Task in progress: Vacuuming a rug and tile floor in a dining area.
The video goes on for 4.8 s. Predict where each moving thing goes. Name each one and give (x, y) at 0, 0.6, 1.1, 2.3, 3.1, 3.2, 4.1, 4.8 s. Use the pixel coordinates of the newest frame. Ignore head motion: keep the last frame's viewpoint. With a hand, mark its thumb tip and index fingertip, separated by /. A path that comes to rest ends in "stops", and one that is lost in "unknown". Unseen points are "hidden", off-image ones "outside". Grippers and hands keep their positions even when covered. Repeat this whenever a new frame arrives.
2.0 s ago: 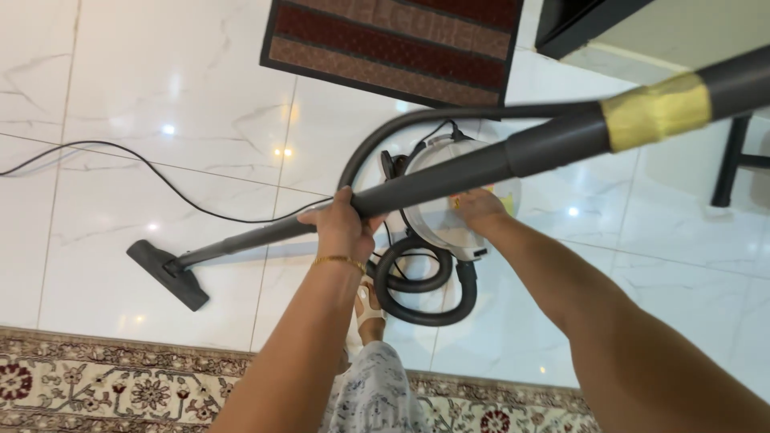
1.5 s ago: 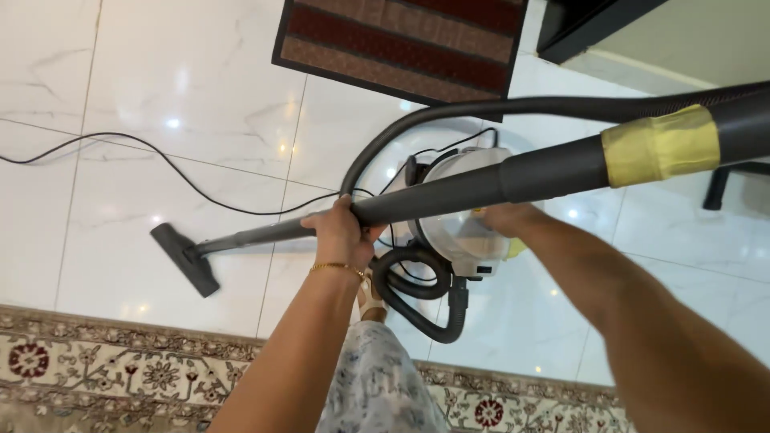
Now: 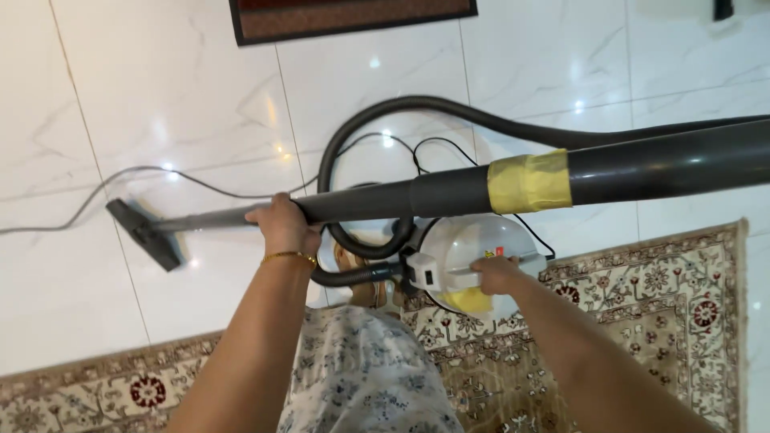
dark grey vacuum wand with floor head and hose: (349, 204) (400, 235) (361, 232) (247, 255) (260, 254) (261, 252) (262, 257) (255, 257)
white vacuum canister: (479, 265) (480, 287) (472, 306) (337, 321) (332, 297) (336, 295) (329, 294) (311, 303)
left hand: (284, 199)/(252, 225) (337, 223)/(304, 240) (288, 225)/(253, 244) (172, 234)/(141, 247) (182, 232)/(152, 244) (184, 230)/(154, 240) (190, 236)/(162, 245) (177, 249)/(156, 261)
right hand: (487, 290)/(472, 271) (480, 304)/(467, 294) (474, 337)/(466, 308) (336, 335)/(336, 314) (342, 293)/(346, 276) (340, 298)/(338, 284) (327, 279)/(322, 266) outside/(199, 400)

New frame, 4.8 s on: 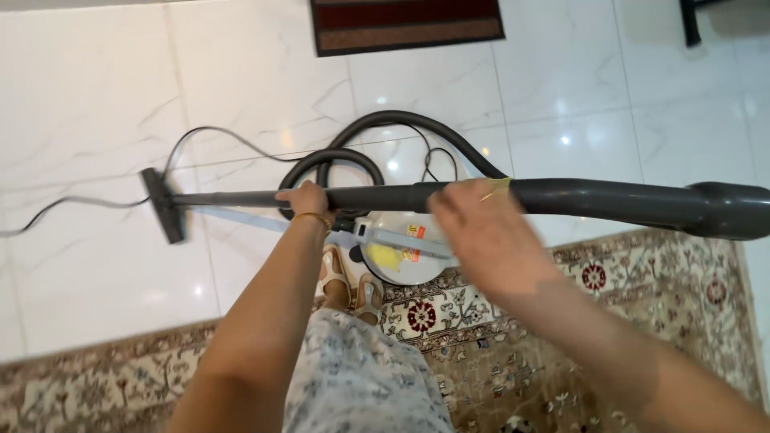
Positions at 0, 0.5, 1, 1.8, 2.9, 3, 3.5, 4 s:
dark grey vacuum wand with floor head and hose: (361, 198) (322, 220) (143, 276) (37, 220) outside outside outside outside
left hand: (305, 184)/(278, 201) (282, 213)/(274, 225) (135, 261)/(147, 266) (97, 195)/(124, 202) (52, 82)/(84, 90) (50, 84)/(83, 89) outside outside
right hand: (464, 233)/(433, 201) (421, 218)/(389, 201) (129, 300)/(89, 271) outside outside outside outside outside

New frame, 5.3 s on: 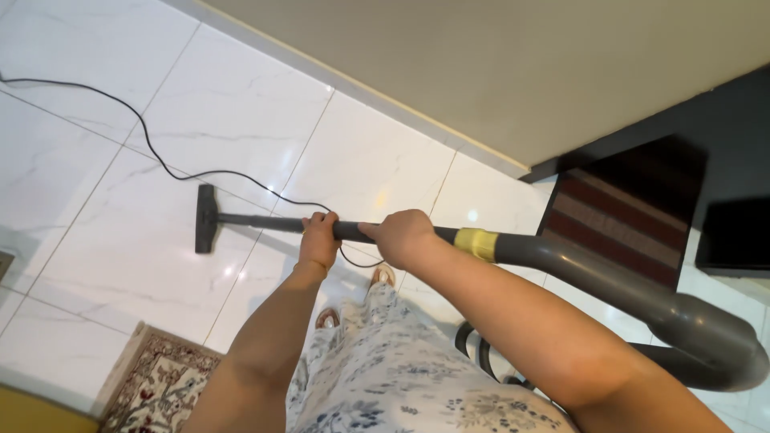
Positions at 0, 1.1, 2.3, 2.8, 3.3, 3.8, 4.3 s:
dark grey vacuum wand with floor head and hose: (359, 231) (482, 208) (303, 147) (293, 133) (263, 151) (332, 154) (237, 211)
left hand: (336, 240)/(338, 221) (466, 217)/(473, 201) (296, 159)/(297, 141) (287, 154)/(285, 135) (257, 168)/(249, 144) (328, 176)/(324, 153) (235, 230)/(228, 215)
right hand: (388, 236)/(362, 224) (503, 231)/(483, 194) (305, 146)/(295, 136) (302, 126)/(291, 125) (270, 144)/(252, 140) (344, 143)/(320, 149) (246, 210)/(231, 207)

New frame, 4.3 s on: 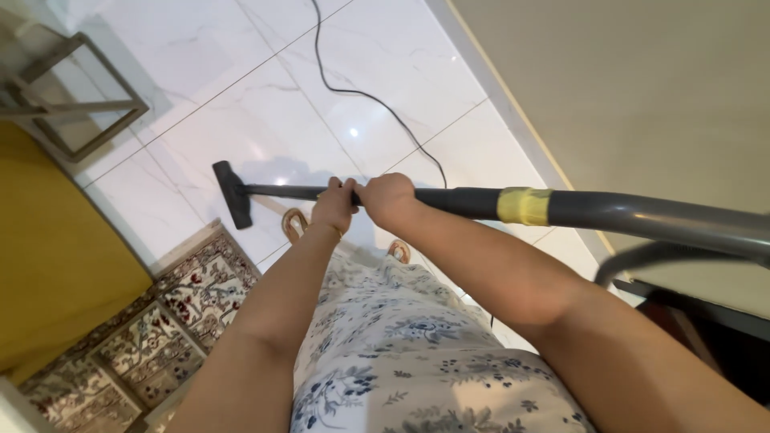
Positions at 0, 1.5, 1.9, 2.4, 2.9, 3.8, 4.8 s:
dark grey vacuum wand with floor head and hose: (367, 196) (212, 168) (267, 131) (232, 115) (191, 144) (361, 17) (212, 5)
left hand: (354, 208)/(354, 192) (213, 185)/(211, 165) (264, 151)/(272, 123) (236, 137)/(237, 109) (191, 161)/(186, 141) (352, 44)/(360, 22) (217, 34)/(218, 10)
right hand: (381, 206)/(366, 193) (222, 174)/(199, 157) (260, 148)/(243, 118) (228, 130)/(205, 103) (189, 139)/(170, 131) (367, 23)/outside (204, 3)/outside

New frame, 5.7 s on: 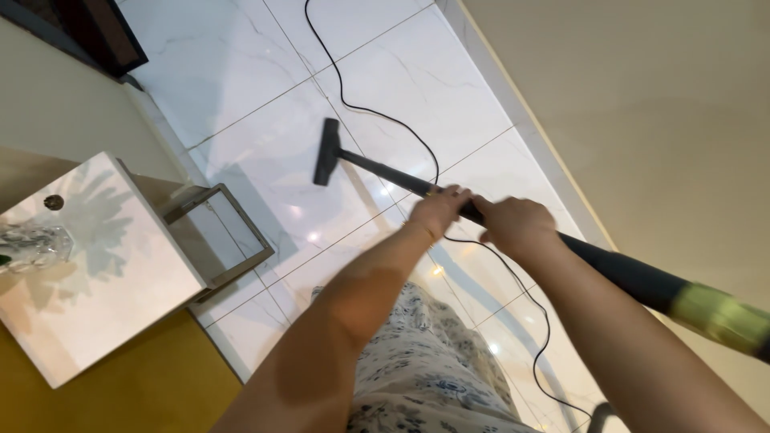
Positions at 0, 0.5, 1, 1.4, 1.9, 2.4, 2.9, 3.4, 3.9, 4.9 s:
dark grey vacuum wand with floor head and hose: (475, 212) (425, 199) (563, 218) (577, 203) (478, 175) (533, 194) (658, 260) (655, 254) (610, 208) (523, 79)
left hand: (450, 217)/(469, 191) (404, 199)/(413, 184) (531, 226)/(541, 207) (544, 211)/(555, 192) (456, 182)/(465, 166) (504, 199)/(516, 182) (617, 257)/(630, 246) (613, 247)/(633, 237) (573, 200)/(593, 193) (489, 85)/(511, 76)
right hand: (481, 242)/(476, 202) (431, 220)/(423, 183) (576, 246)/(563, 204) (595, 228)/(576, 189) (485, 195)/(482, 160) (539, 210)/(537, 177) (674, 284)/(667, 248) (670, 273)/(673, 240) (614, 215)/(624, 191) (528, 69)/(536, 50)

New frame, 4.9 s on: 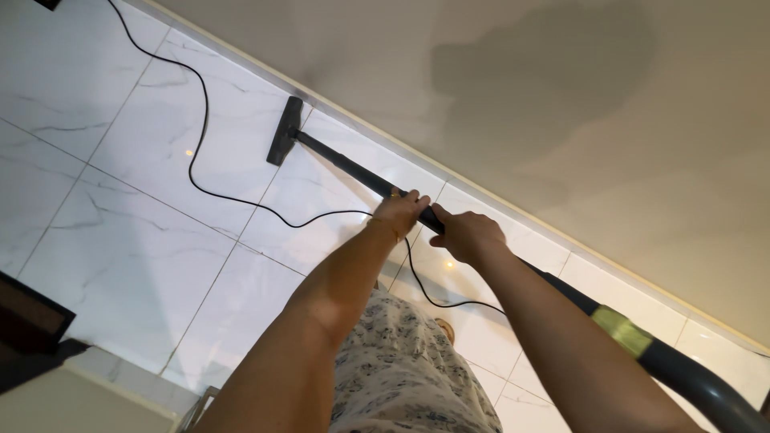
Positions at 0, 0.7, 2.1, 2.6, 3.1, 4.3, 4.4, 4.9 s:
dark grey vacuum wand with floor head and hose: (433, 220) (503, 263) (574, 295) (478, 250) (417, 220) (453, 302) (437, 300) (363, 303)
left hand: (405, 220)/(421, 200) (472, 256)/(484, 244) (540, 288)/(549, 276) (454, 251)/(463, 233) (397, 228)/(408, 195) (441, 304)/(438, 283) (426, 304)/(422, 283) (358, 305)/(355, 293)
right hand: (433, 242)/(432, 207) (504, 287)/(507, 251) (583, 323)/(581, 284) (481, 274)/(481, 239) (415, 242)/(419, 208) (471, 342)/(447, 299) (457, 337)/(431, 297) (379, 337)/(353, 302)

